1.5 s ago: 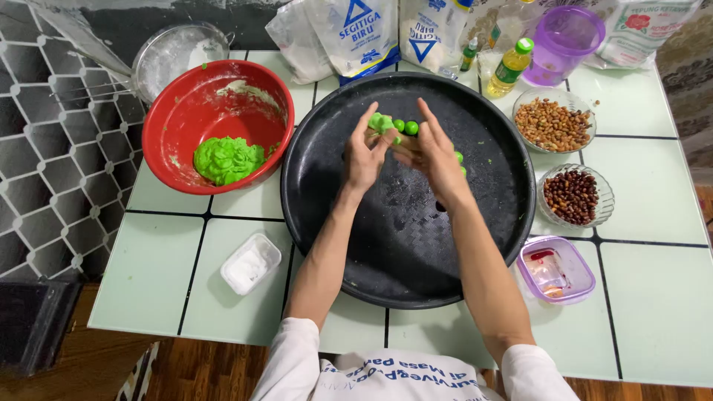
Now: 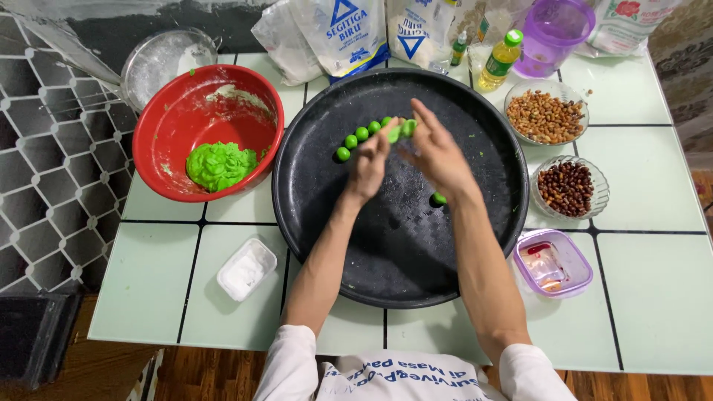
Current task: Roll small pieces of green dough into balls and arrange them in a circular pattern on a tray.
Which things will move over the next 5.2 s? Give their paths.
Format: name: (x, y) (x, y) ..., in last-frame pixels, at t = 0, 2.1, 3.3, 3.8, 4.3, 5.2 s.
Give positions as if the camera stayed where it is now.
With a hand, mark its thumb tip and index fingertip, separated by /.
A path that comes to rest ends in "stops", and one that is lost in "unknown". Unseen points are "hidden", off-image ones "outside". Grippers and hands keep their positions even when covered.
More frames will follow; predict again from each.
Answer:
small piece of green dough: (399, 131) hidden hidden hidden hidden (422, 187)
left hand: (382, 133)/(399, 119) (393, 187)/(393, 112) (385, 196)/(402, 156) (367, 197)/(367, 118) (381, 213)/(390, 140) (421, 224)/(409, 147)
right hand: (411, 126)/(413, 101) (412, 136)/(411, 108) (428, 146)/(433, 101) (399, 156)/(412, 106) (385, 163)/(435, 99) (458, 129)/(461, 93)

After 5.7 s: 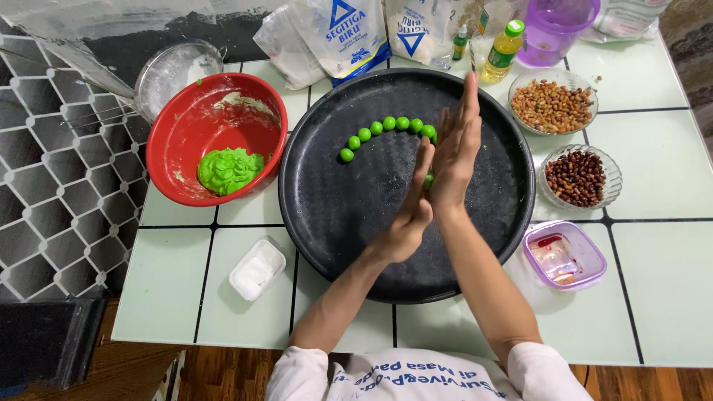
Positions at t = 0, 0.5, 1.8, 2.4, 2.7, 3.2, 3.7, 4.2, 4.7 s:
small piece of green dough: (428, 180) (439, 172) (380, 160) (389, 153) (364, 146) (403, 168) (394, 177) (393, 174) (416, 179)
left hand: (424, 195)/(427, 148) (442, 177)/(446, 138) (373, 152)/(383, 143) (359, 152)/(385, 139) (358, 151)/(355, 128) (392, 172)/(396, 136) (391, 154)/(410, 141) (383, 173)/(386, 144) (414, 190)/(399, 141)
right hand: (468, 132)/(467, 82) (475, 137)/(469, 104) (403, 173)/(409, 135) (421, 161)/(431, 122) (388, 187)/(380, 147) (407, 177)/(419, 135) (398, 172)/(396, 135) (402, 175)/(401, 143) (413, 166)/(415, 129)

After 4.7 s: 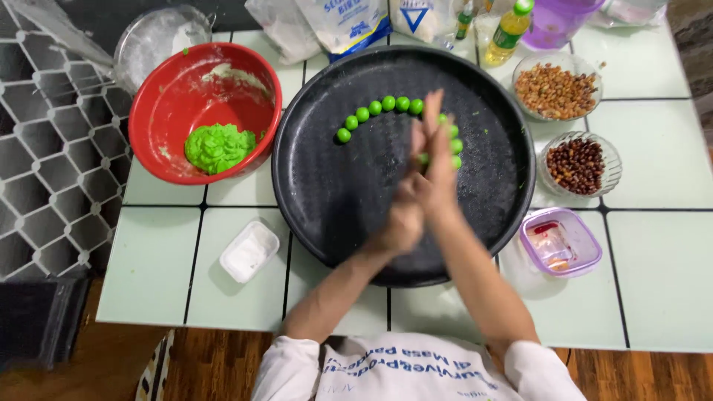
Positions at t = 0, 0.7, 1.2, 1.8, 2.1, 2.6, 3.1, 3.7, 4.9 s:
small piece of green dough: (422, 159) (408, 166) (400, 158) (393, 151) hidden hidden hidden hidden hidden
left hand: (421, 171)/(405, 117) (371, 178)/(380, 96) (412, 221)/(396, 116) (405, 176)/(398, 105) (401, 160)/(409, 126) (434, 196)/(442, 145) (399, 202)/(392, 104) (381, 166)/(391, 83) (381, 147)/(393, 73)
right hand: (419, 145)/(423, 105) (421, 169)/(436, 124) (422, 135)/(443, 72) (409, 150)/(402, 108) (395, 150)/(424, 96) (425, 141)/(443, 83) (409, 141)/(468, 74) (399, 152)/(429, 85) (409, 193)/(417, 124)

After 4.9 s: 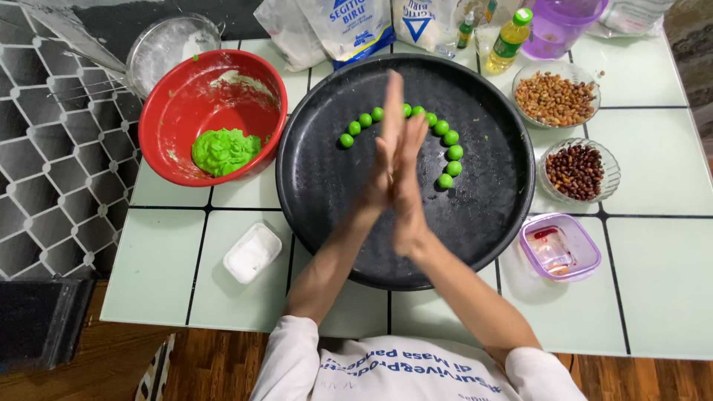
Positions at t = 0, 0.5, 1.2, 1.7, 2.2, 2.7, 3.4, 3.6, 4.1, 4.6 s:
small piece of green dough: hidden (398, 173) (434, 179) (417, 169) (403, 161) (376, 157) (391, 187) (396, 206) (391, 209) (392, 198)
left hand: (382, 152)/(394, 83) (389, 148)/(396, 76) (425, 206)/(449, 140) (425, 174)/(445, 144) (386, 147)/(404, 127) (353, 139)/(384, 140) (411, 197)/(390, 182) (413, 196)/(393, 177) (404, 179)/(412, 170) (380, 168)/(424, 177)
right hand: (408, 196)/(416, 131) (422, 175)/(428, 113) (489, 117)/(497, 78) (472, 133)/(471, 103) (411, 169)/(416, 150) (412, 174)/(418, 141) (568, 252)/(538, 232) (557, 261)/(532, 244) (556, 256)/(541, 246) (449, 220)/(435, 213)

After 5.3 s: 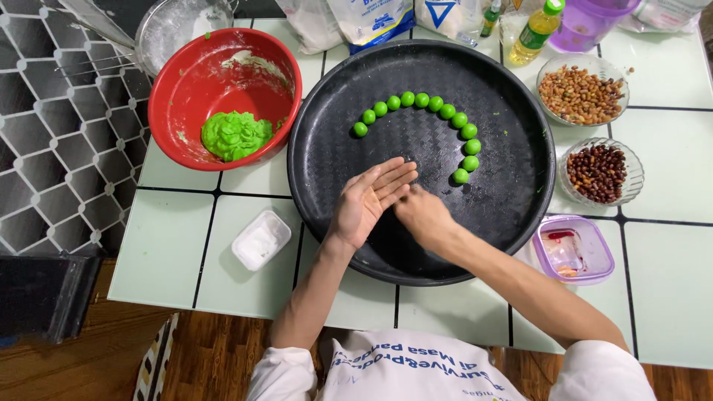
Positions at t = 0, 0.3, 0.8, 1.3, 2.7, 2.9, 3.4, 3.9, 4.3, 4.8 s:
small piece of green dough: (408, 174) (408, 167) (384, 135) (409, 132) (405, 96) (409, 107) (421, 133) (403, 105) (424, 121) (412, 106)
left hand: (379, 169)/(402, 158) (416, 183)/(412, 147) (397, 136)/(399, 129) (414, 130)/(414, 113) (407, 101)/(405, 86) (410, 103)/(413, 96) (428, 124)/(432, 110) (403, 101)/(405, 90) (423, 115)/(427, 99) (421, 112)/(423, 94)
right hand: (411, 210)/(401, 203) (410, 169)/(414, 137) (442, 145)/(428, 131) (446, 131)/(435, 117) (418, 106)/(416, 81) (429, 105)/(430, 87) (420, 126)/(426, 100) (437, 103)/(429, 82) (422, 124)/(433, 91) (424, 115)/(427, 77)

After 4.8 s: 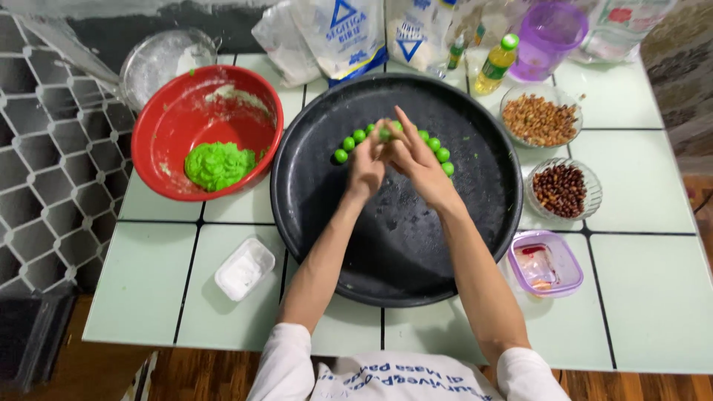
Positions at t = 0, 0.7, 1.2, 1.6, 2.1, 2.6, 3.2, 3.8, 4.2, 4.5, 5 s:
small piece of green dough: (387, 133) (403, 149) (373, 131) (403, 146) (388, 131) (401, 144) (385, 131) (395, 136) (376, 130) (403, 137) (398, 125)
left hand: (395, 138)/(396, 121) (398, 140)/(401, 132) (375, 126)/(385, 119) (405, 146)/(415, 127) (392, 135)/(391, 115) (405, 140)/(405, 121) (383, 127)/(386, 121) (387, 125)/(395, 118) (377, 124)/(384, 119) (395, 134)/(401, 117) (390, 136)/(393, 120)
right hand: (396, 141)/(398, 107) (414, 138)/(414, 119) (417, 130)/(416, 109) (397, 148)/(409, 115) (407, 130)/(403, 106) (395, 148)/(410, 118) (405, 125)/(401, 113) (404, 134)/(410, 114) (412, 125)/(411, 107) (393, 143)/(404, 110) (414, 125)/(406, 99)

